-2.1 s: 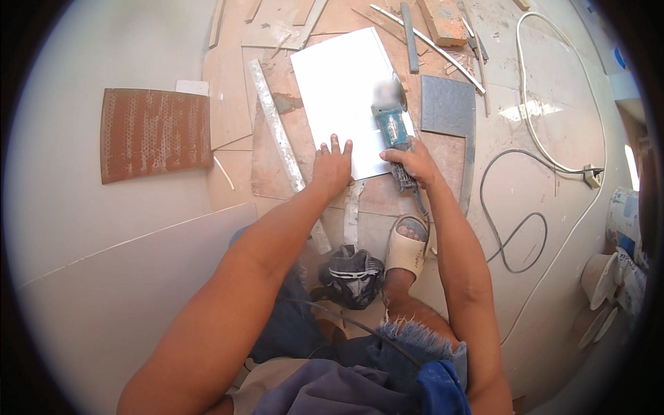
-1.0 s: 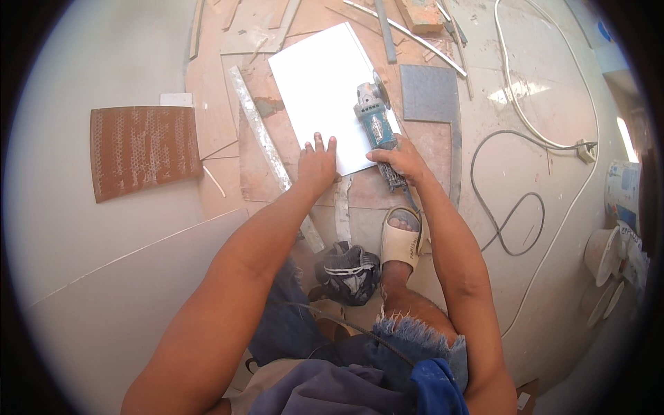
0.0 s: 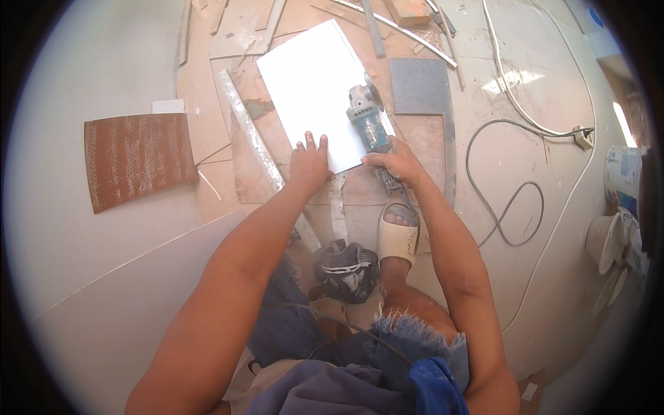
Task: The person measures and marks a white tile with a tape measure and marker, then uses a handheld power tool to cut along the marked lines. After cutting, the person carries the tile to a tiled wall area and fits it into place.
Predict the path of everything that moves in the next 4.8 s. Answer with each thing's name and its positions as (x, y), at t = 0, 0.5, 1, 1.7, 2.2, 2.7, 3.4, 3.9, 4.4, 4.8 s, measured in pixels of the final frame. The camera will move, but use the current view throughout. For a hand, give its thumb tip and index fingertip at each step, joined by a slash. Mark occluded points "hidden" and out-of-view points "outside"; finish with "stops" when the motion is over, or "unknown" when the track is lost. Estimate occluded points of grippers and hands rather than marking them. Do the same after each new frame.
teal angle grinder: (370, 129) (371, 131) (371, 134) (372, 139) (372, 140) (373, 143) (375, 147) (377, 149) (379, 154) (381, 158)
right hand: (368, 159)/(376, 145) (370, 162)/(376, 151) (371, 165)/(378, 154) (371, 170)/(381, 158) (369, 172)/(381, 158) (372, 175)/(380, 162) (374, 179)/(379, 162) (376, 183)/(382, 168) (377, 188)/(386, 174) (379, 193)/(387, 177)

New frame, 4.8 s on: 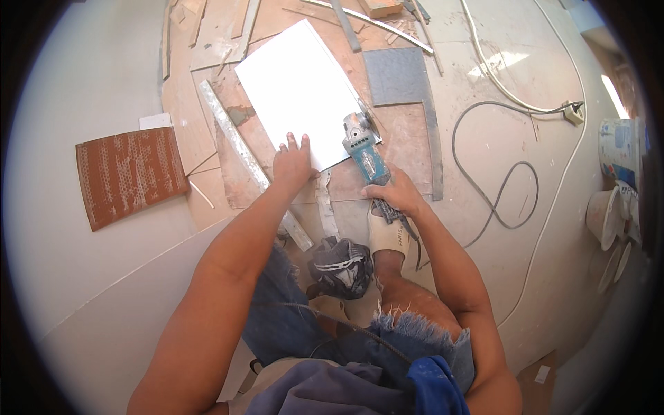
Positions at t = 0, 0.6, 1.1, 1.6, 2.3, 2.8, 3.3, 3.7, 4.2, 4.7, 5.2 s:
teal angle grinder: (367, 157) (369, 159) (369, 162) (370, 163) (371, 165) (385, 160) (414, 130) (390, 143) (390, 136) (459, 71) (466, 55)
right hand: (367, 192)/(375, 174) (368, 194)/(376, 178) (369, 197)/(378, 179) (369, 199)/(379, 180) (372, 202)/(379, 183) (381, 196)/(391, 168) (403, 165)/(416, 140) (385, 177)/(397, 153) (379, 171)/(393, 143) (439, 101)/(469, 94) (455, 82)/(479, 78)

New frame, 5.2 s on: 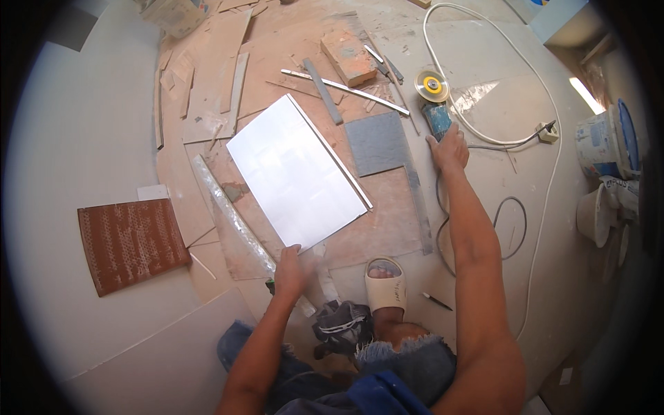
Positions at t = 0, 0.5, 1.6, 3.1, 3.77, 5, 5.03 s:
white tile: (297, 171) (299, 171) (295, 172) (296, 174) (325, 173) (348, 188) (345, 190)
left hand: (316, 260)/(294, 246) (314, 258)/(293, 247) (305, 249)/(293, 250) (308, 239)/(305, 235) (257, 241)/(254, 224) (296, 285)/(279, 288) (294, 284)/(277, 286)
right hand: (430, 139)/(452, 129) (424, 128)/(448, 122) (380, 193)/(383, 186) (342, 160)/(354, 161) (378, 197)/(367, 175) (368, 226)/(362, 231) (364, 228)/(360, 234)

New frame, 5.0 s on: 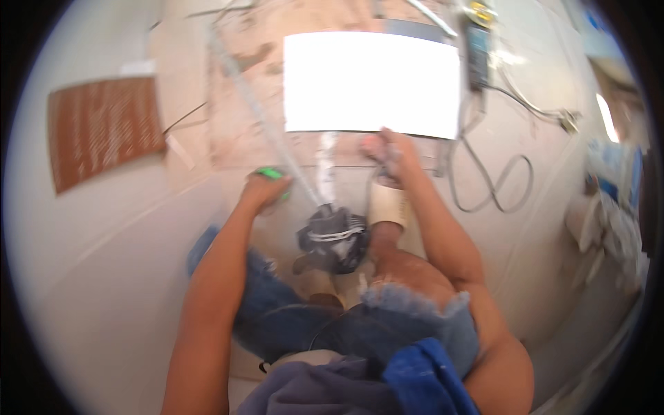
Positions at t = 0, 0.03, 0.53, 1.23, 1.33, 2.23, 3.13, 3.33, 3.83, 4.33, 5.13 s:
green tape measure: (270, 178) (269, 179) (255, 181) (356, 176) (352, 176) (276, 149) (263, 166) (257, 162) (268, 160) (272, 155) (267, 153)
black marker with white end: (434, 227) (434, 227) (434, 227) (385, 161) (386, 159) (463, 146) (471, 151) (466, 151) (461, 148) (463, 130) (313, 111)
left hand: (287, 182)/(265, 184) (284, 180)/(262, 182) (254, 175)/(248, 170) (364, 187)/(352, 159) (366, 186)/(350, 157) (289, 136)/(266, 142) (284, 149)/(269, 150) (281, 143)/(263, 140) (291, 139)/(276, 136) (280, 139)/(270, 139) (281, 131)/(264, 136)
right hand: (382, 129)/(374, 134) (378, 130)/(371, 136) (436, 220)/(442, 213) (367, 175)/(363, 168) (366, 174)/(364, 168) (450, 140)/(448, 142) (459, 146)/(457, 147) (454, 147)/(452, 149) (448, 140)/(448, 139) (460, 115)/(449, 118) (309, 105)/(308, 114)

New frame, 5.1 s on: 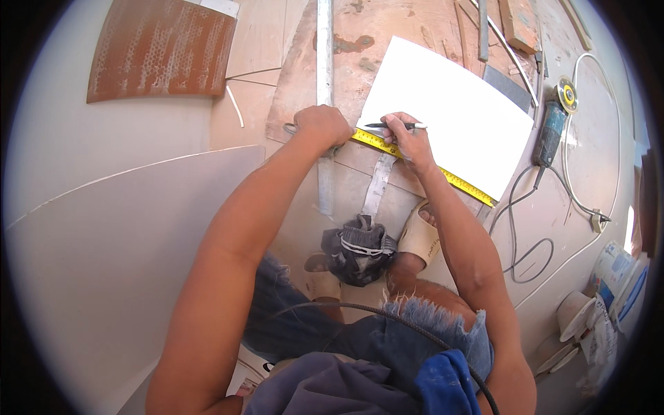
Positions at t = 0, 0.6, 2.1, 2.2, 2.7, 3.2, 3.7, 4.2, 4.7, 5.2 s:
green tape measure: (332, 146) (334, 144) (336, 142) (327, 144) (325, 90) (351, 59) (368, 51) (371, 57) stops
black marker with white end: (394, 126) (394, 129) (426, 136) (439, 156) (501, 156) (500, 121) (529, 97) (435, 41) (427, 42) (426, 43)
left hand: (350, 130)/(329, 128) (346, 130)/(331, 126) (348, 129)/(333, 125) (347, 132)/(329, 128) (347, 80)/(327, 80) (372, 55)/(349, 50) (384, 42)/(361, 40) (385, 44)/(366, 45) stops
right hand: (388, 117)/(382, 125) (382, 128)/(379, 128) (409, 124)/(404, 135) (436, 135)/(427, 146) (497, 157)/(509, 143) (500, 129)/(511, 115) (518, 78)/(506, 81) (416, 31)/(410, 35) (412, 37)/(408, 40) (411, 39)/(409, 41)

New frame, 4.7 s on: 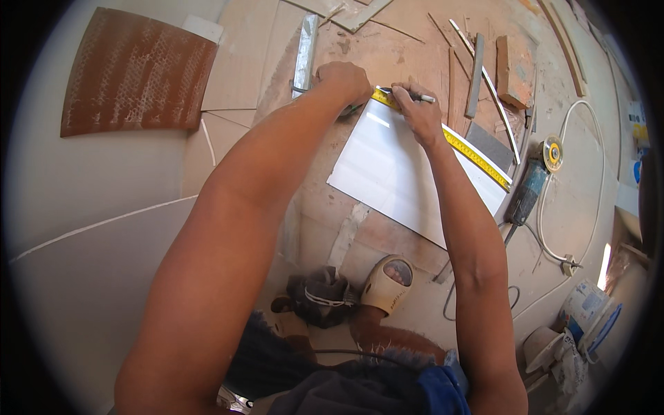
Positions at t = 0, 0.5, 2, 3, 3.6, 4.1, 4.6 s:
white tile: (405, 168) (405, 168) (415, 167) (426, 192) (426, 127) (409, 135) (370, 136)
green tape measure: (351, 108) (353, 108) (253, 222) stops
black marker with white end: (413, 94) (411, 95) (463, 152) (474, 191) (481, 178) (451, 183) (382, 193)
long metal straightedge: (302, 83) (302, 83) (302, 83) (302, 83) (302, 83) (286, 139) (288, 117)
left hand: (369, 89)/(347, 87) (368, 90)/(349, 86) (274, 217)/(253, 210) (360, 243)/(341, 239) (293, 192)/(273, 182) (290, 196)/(272, 185) (298, 184)/(300, 168)
right hand: (397, 89)/(393, 89) (396, 90)/(393, 90) (459, 161)/(466, 154) (458, 199)/(468, 202) (461, 160)/(457, 162) (436, 170)/(431, 172) (365, 185)/(366, 198)

